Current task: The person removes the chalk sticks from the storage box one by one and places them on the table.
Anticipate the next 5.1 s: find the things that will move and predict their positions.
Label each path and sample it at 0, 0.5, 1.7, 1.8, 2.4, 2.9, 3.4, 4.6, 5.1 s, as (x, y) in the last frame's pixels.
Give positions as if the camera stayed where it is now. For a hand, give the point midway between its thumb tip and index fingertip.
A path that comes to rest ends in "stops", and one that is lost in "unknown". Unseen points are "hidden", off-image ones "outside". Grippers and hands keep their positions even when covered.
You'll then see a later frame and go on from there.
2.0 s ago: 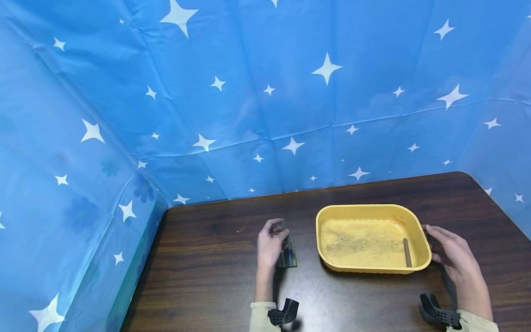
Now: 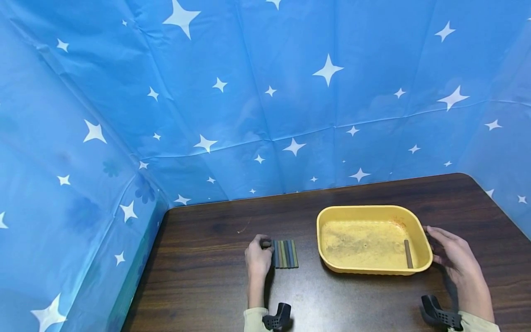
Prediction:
left hand: (265, 236) (282, 219) (356, 225) (359, 226) (381, 231) (387, 232) (392, 233) (400, 244) (395, 236)

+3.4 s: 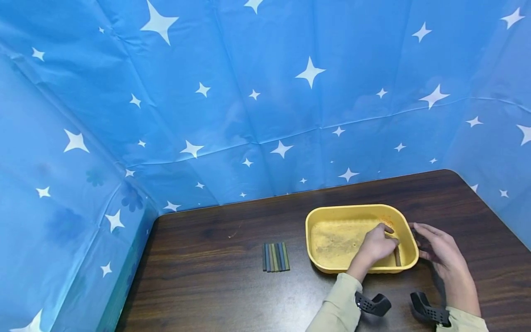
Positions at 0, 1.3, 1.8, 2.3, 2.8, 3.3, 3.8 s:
brown chalk stick: (397, 254) (401, 253) (395, 246) (367, 238) (333, 233) (295, 235) hidden
left hand: (381, 232) (388, 242) (383, 234) (356, 224) (326, 219) (288, 220) unknown

